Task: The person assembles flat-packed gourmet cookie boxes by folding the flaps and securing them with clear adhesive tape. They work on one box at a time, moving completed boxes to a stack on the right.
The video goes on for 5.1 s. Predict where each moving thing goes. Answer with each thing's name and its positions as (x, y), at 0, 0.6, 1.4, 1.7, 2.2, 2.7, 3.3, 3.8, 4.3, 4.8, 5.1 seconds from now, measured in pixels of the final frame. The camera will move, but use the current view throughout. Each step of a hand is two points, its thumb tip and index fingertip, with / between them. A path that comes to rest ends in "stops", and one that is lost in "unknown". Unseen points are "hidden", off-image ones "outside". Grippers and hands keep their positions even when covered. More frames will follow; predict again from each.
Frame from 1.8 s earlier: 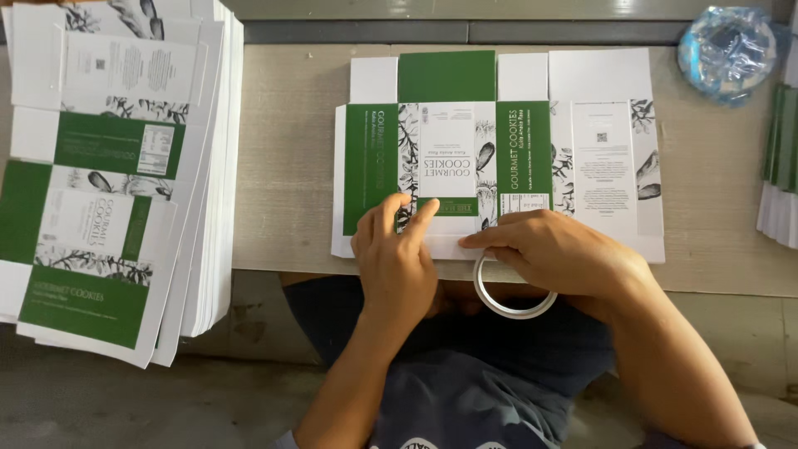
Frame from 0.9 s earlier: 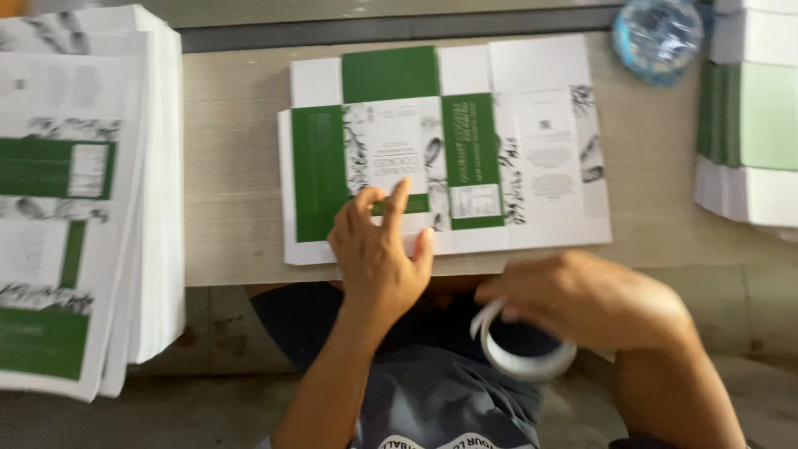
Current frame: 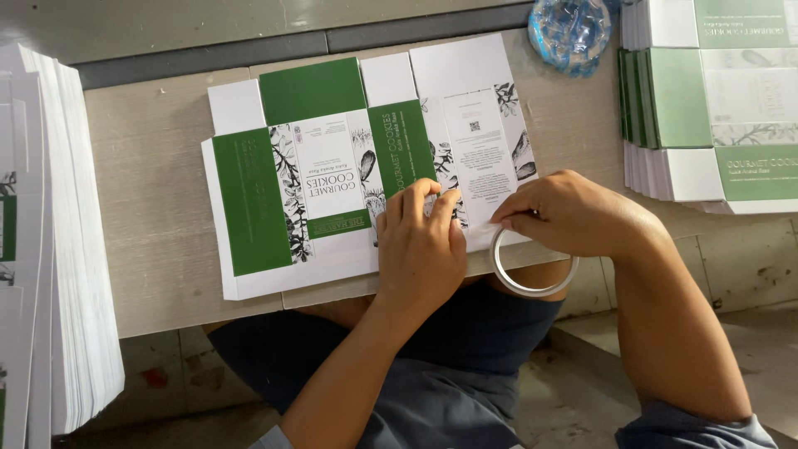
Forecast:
white tape roll: (535, 259) (574, 247) (575, 248) (583, 246) (559, 193) (505, 100) (509, 98) (533, 90) (532, 89) (548, 94) (573, 134)
left hand: (453, 226)/(454, 198) (470, 223)/(454, 197) (506, 222)/(509, 176) (521, 218)/(502, 177) (489, 174)/(483, 152) (419, 80)/(418, 72) (435, 87)/(419, 67) (436, 88)/(421, 67) (421, 92)/(435, 66) (482, 77)/(464, 52) (487, 73)/(460, 49)
right hand: (507, 220)/(498, 224) (549, 222)/(521, 225) (549, 222)/(515, 224) (573, 214)/(561, 211) (567, 158)/(541, 149) (479, 70)/(463, 78) (472, 65)/(474, 81) (479, 79)/(518, 84) (479, 80)/(527, 72) (533, 57)/(523, 70) (540, 98)/(525, 116)

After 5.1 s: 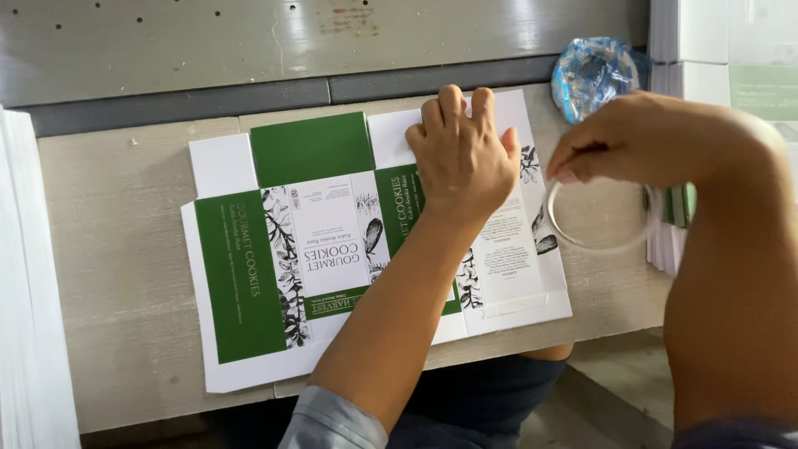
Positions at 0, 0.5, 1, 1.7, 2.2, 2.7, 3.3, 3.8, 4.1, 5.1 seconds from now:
white tape roll: (602, 210) (483, 213) (214, 374) (191, 391) (188, 394) (172, 405) hidden hidden hidden (173, 261)
left hand: (509, 133)/(482, 109) (287, 266)/(274, 224) (162, 445)/(140, 433) (158, 443)/(147, 444) (169, 434)/(162, 434) (179, 438)/(168, 430) (170, 442)/(164, 439) (170, 441)/(164, 439) (172, 443)/(167, 437) (160, 328)/(145, 301)
right hand: (567, 169)/(548, 182) (476, 199)/(454, 191) (176, 389)/(206, 394) (152, 402)/(175, 411) (169, 381)/(175, 404) (169, 380)/(142, 401) (143, 305)/(166, 282) (165, 287)/(190, 257) (169, 285)/(193, 251) (114, 276)/(133, 246)

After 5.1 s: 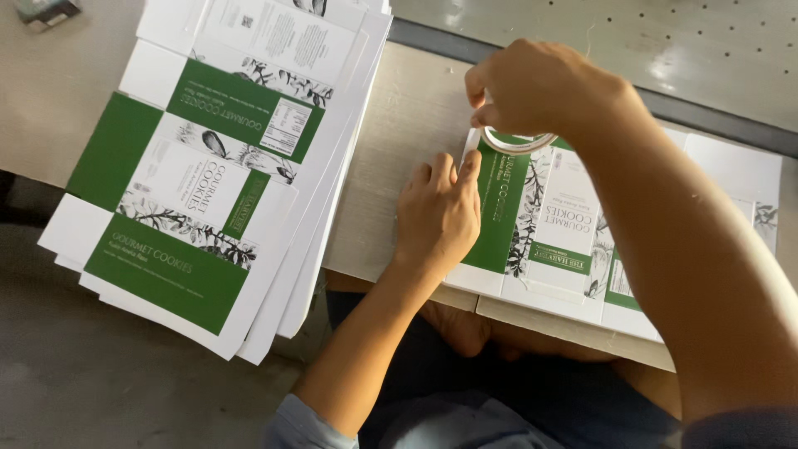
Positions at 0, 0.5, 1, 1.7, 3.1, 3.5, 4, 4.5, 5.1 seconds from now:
white tape roll: (517, 130) (498, 127) (461, 123) (576, 334) (601, 372) (616, 353) (621, 340) (621, 334) (635, 329)
flat green and white cookie box: (620, 228) (620, 228) (620, 228) (620, 228) (611, 198) (338, 18) (198, 135) stops
left hand: (466, 179)/(473, 153) (462, 190)/(470, 144) (475, 184)/(469, 168) (463, 262)/(467, 221) (526, 266)/(530, 230) (256, 324)/(161, 257) (147, 365)/(42, 436) (611, 330)/(598, 296) (562, 259)/(569, 230)
right hand: (474, 123)/(481, 110) (468, 124)/(475, 123) (453, 110)/(450, 47) (566, 306)/(529, 255) (577, 324)/(592, 306) (626, 363)/(621, 330) (638, 342)/(622, 327) (648, 325)/(626, 310) (633, 304)/(628, 292)

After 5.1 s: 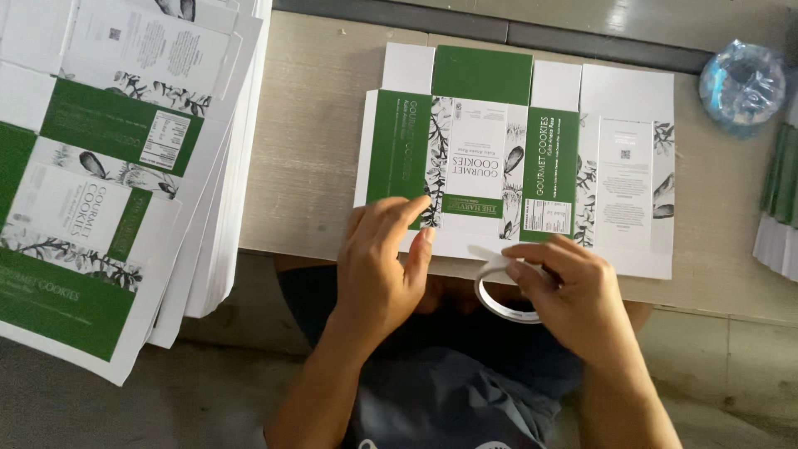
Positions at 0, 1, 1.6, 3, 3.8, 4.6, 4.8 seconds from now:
white tape roll: (515, 291) (493, 281) (534, 277) (533, 284) (661, 293) (661, 296) (692, 296)
left hand: (427, 229)/(427, 199) (427, 226)/(427, 214) (435, 224)/(428, 212) (490, 236)/(468, 203) (589, 238)/(595, 214) (609, 244)/(590, 219) (600, 245)/(590, 221)
right hand: (511, 267)/(506, 255) (480, 239)/(473, 236) (522, 248)/(486, 244) (534, 248)/(521, 239) (644, 251)/(624, 247) (643, 254)/(626, 254) (677, 265)/(645, 259)

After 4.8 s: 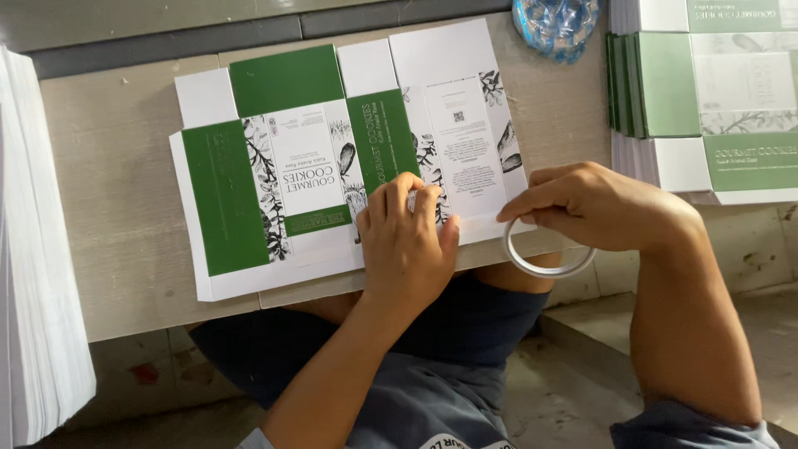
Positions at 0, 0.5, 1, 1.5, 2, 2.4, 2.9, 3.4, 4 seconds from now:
white tape roll: (550, 243) (555, 247) (556, 244) (602, 300) (483, 102) (467, 93) (482, 89) (504, 83) (524, 81)
left hand: (450, 221)/(434, 199) (450, 222)/(435, 200) (491, 219)/(487, 171) (510, 212)/(484, 168) (398, 87)/(400, 69) (380, 68)/(384, 67) (409, 80)/(384, 56) (419, 81)/(382, 59) (418, 80)/(382, 59)
right hand: (529, 216)/(502, 219) (538, 210)/(499, 219) (545, 208)/(516, 198) (576, 251)/(556, 268) (491, 72)/(473, 73) (431, 65)/(429, 75) (448, 62)/(442, 72) (453, 54)/(479, 70) (470, 76)/(503, 73)

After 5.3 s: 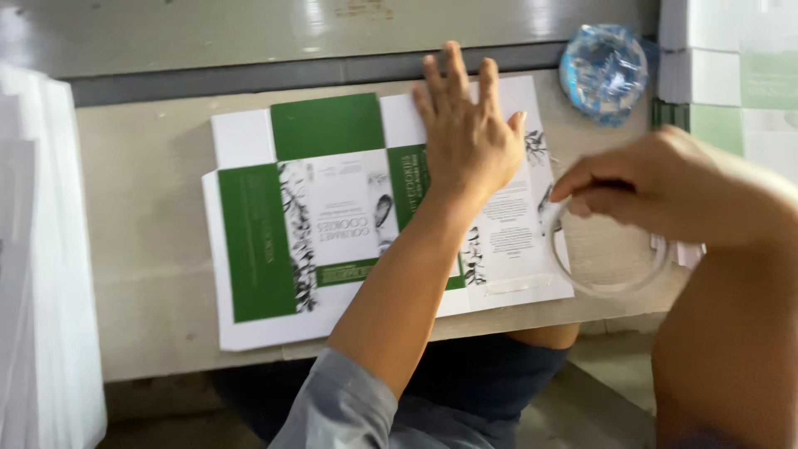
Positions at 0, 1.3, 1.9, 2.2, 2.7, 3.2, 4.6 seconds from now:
white tape roll: (608, 241) (433, 313) (416, 319) (350, 322) (216, 281) (200, 301) (229, 297)
flat green and white cookie box: (393, 216) (370, 221) (389, 209) stops
left hand: (523, 114)/(486, 59) (161, 366)/(156, 333) (193, 362)/(154, 325) (197, 366)/(161, 341) (184, 376)/(163, 358) (177, 369)/(171, 356) (175, 368)/(179, 362)
right hand: (576, 199)/(553, 199) (444, 279)/(431, 272) (432, 286)/(415, 275) (341, 290)/(335, 290) (175, 286)/(189, 291) (160, 321)/(180, 321) (187, 306)/(205, 305)

